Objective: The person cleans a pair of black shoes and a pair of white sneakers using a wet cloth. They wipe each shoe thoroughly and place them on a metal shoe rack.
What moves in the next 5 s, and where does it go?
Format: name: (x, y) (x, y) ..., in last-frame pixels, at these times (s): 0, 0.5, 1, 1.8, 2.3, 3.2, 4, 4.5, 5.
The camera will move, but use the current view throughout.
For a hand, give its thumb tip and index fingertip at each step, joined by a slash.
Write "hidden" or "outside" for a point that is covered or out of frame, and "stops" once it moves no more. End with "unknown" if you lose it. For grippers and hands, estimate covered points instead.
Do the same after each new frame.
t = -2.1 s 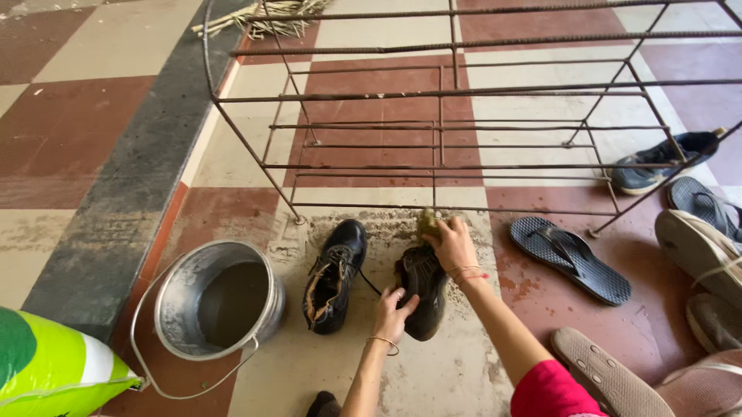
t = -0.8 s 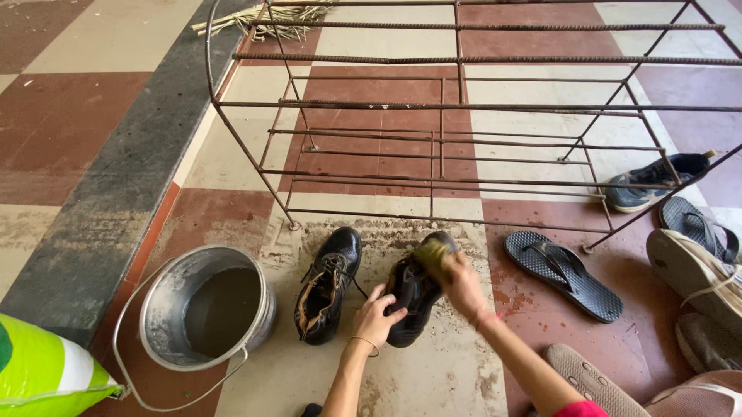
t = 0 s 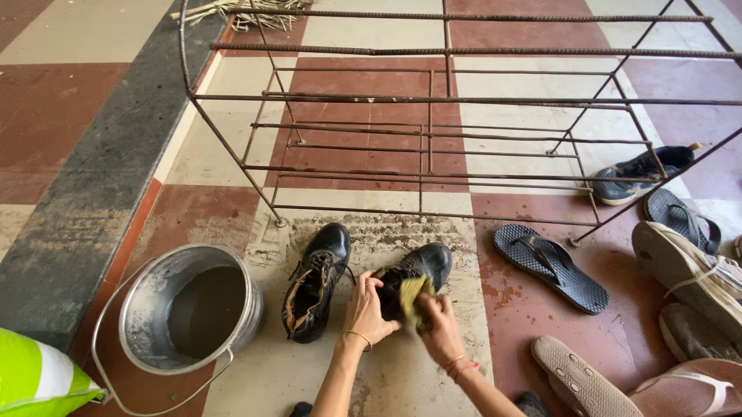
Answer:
black lace-up shoe: (410, 278) (408, 286) (414, 279) (413, 282) (409, 299) (412, 293) (413, 299) (415, 297) (418, 298)
yellow-green cloth: (414, 298) (432, 262) (432, 236) (431, 245) (417, 273) (409, 279) (437, 266) (408, 292) (394, 301)
left hand: (394, 325)/(378, 282) (401, 322)/(384, 264) (403, 314)/(390, 266) (399, 318)/(392, 276) (403, 327)/(417, 307) (398, 326)/(414, 311) (404, 331)/(386, 309) (402, 331)/(379, 309) (398, 333)/(375, 307)
right hand: (425, 322)/(420, 296) (445, 284)/(433, 252) (441, 261)/(434, 237) (430, 261)/(429, 249) (420, 288)/(417, 280) (399, 299)/(394, 292) (438, 283)/(431, 275) (413, 303)/(407, 295) (399, 312)/(394, 300)

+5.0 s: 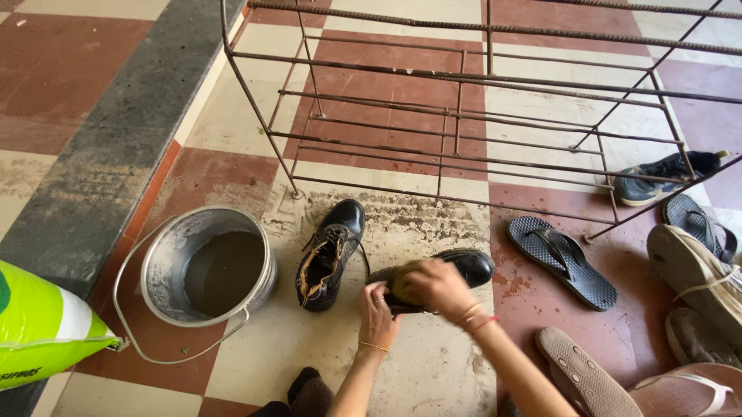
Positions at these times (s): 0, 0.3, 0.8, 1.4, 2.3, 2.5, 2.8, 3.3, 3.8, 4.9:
black lace-up shoe: (428, 281) (427, 283) (425, 288) (436, 286) (425, 255) (435, 258) (416, 243) (424, 258) (418, 254) (391, 245)
yellow-green cloth: (405, 281) (427, 273) (444, 260) (486, 266) (486, 279) (443, 244) (435, 251) (412, 240) (428, 244) (417, 250)
left hand: (404, 314)/(385, 285) (406, 314)/(387, 284) (404, 317)/(390, 288) (399, 313)/(392, 285) (430, 299)/(419, 287) (447, 280)/(440, 284) (415, 260)/(430, 256) (434, 255)/(438, 245) (406, 247)/(417, 240) (356, 244)/(366, 241)
right hand: (409, 292)/(405, 280) (422, 290)/(420, 279) (435, 271)/(423, 264) (495, 266)/(498, 257) (509, 266)/(498, 257) (455, 246)/(457, 235) (433, 267)/(434, 248) (414, 227)/(422, 233) (423, 271)/(423, 247) (417, 272)/(421, 255)

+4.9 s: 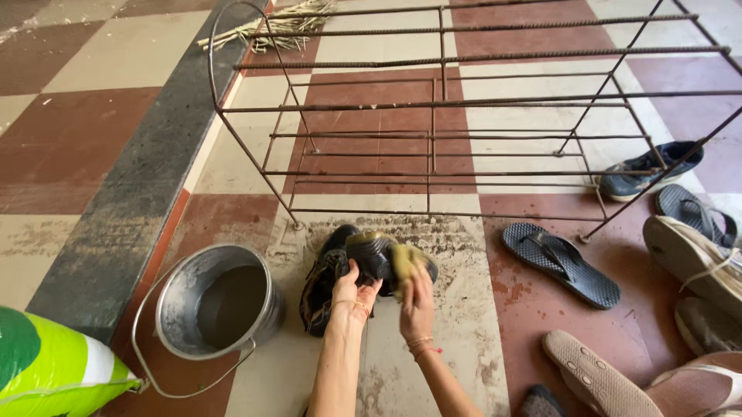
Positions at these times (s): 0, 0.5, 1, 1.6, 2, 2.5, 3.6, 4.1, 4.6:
black lace-up shoe: (385, 261) (393, 271) (393, 270) (382, 257) (391, 264) (410, 272) stops
yellow-green cloth: (406, 261) (371, 257) (374, 262) (404, 256) (417, 261) (413, 247) (421, 284) (403, 265) (432, 283)
left hand: (351, 263)/(361, 259) (349, 261)/(364, 256) (351, 265)/(366, 260) (368, 257)/(383, 257) (372, 262)/(383, 259) (407, 281)/(419, 273) (411, 316)/(417, 317) (430, 332)/(384, 266) (433, 327)/(388, 270)
right hand: (408, 281)/(411, 265) (380, 281)/(375, 264) (377, 290)/(375, 277) (398, 281)/(398, 270) (417, 277)/(417, 256) (405, 252)/(406, 245) (429, 287)/(430, 274) (411, 271)/(412, 255) (438, 269)/(434, 268)

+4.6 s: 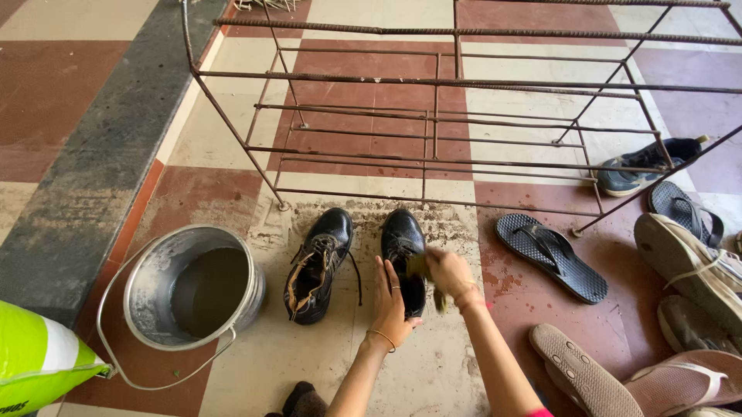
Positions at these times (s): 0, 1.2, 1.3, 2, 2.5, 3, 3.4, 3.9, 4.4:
black lace-up shoe: (403, 261) (406, 260) (408, 259) (416, 272) stops
black lace-up shoe: (318, 265) (318, 265) (318, 265) (318, 265) (318, 265) (321, 259) (330, 270) (319, 185) (308, 139)
yellow-green cloth: (425, 272) (442, 286) (441, 251) (423, 256) (240, 265) (232, 289) stops
left hand: (427, 320)/(384, 260) (419, 318)/(389, 261) (422, 317)/(391, 260) (429, 308)/(376, 249) (246, 280)/(206, 271) (307, 279)/(297, 266) (322, 303)/(310, 300) (317, 223)/(303, 220) (303, 179)/(285, 163)
right hand: (433, 259)/(429, 258) (434, 274)/(431, 274) (437, 244)/(435, 245) (417, 243)/(427, 236) (238, 253)/(233, 253) (308, 307)/(311, 276) (334, 317)/(339, 309) (325, 237)/(326, 229) (311, 175)/(315, 161)

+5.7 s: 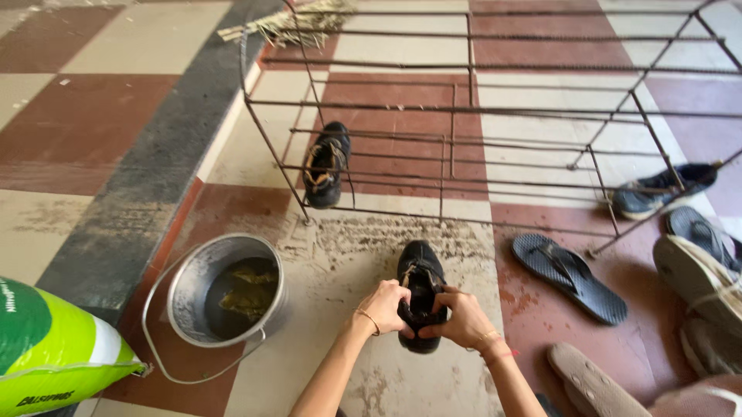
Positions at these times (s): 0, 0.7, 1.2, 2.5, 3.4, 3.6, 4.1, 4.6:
black lace-up shoe: (421, 294) (359, 165) (360, 150) (380, 156) stops
white sneaker with navy lining: hidden hidden hidden outside outside outside (642, 279) (457, 239)
left hand: (408, 335)/(403, 309) (345, 203)/(345, 188) (349, 192)/(351, 181) (600, 263)/(606, 250) (715, 345)/(729, 320) (689, 337)/(702, 315) (539, 240)/(530, 227) (432, 272)/(422, 256)
right hand: (425, 335)/(439, 315) (358, 205)/(372, 190) (360, 187)/(368, 165) (581, 262)/(594, 256) outside outside (623, 288)/(656, 295) (457, 271)/(462, 256)

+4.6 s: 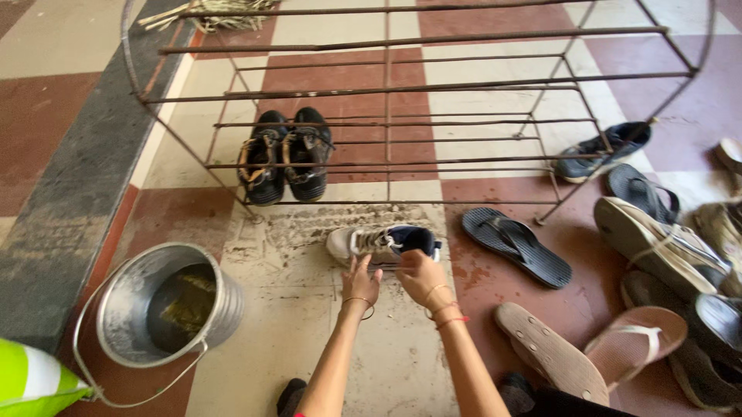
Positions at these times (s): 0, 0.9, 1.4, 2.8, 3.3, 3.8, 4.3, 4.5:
white sneaker with navy lining: (384, 246) (376, 256) (363, 274) (386, 279) (361, 268) (372, 290) (367, 296) (365, 277)
left hand: (379, 272)/(368, 256) (342, 259)/(330, 243) (336, 258)/(322, 245) (330, 253)/(322, 244) (322, 254)/(307, 242) (327, 253)/(315, 244) (327, 254)/(315, 246) (316, 252)/(306, 241)
right hand: (400, 270)/(405, 253) (378, 283)/(387, 271) (381, 304)/(375, 288) (409, 272)/(395, 282) (383, 299)/(381, 291) (373, 310)/(383, 309) (380, 294)/(391, 296) (406, 270)/(392, 271)

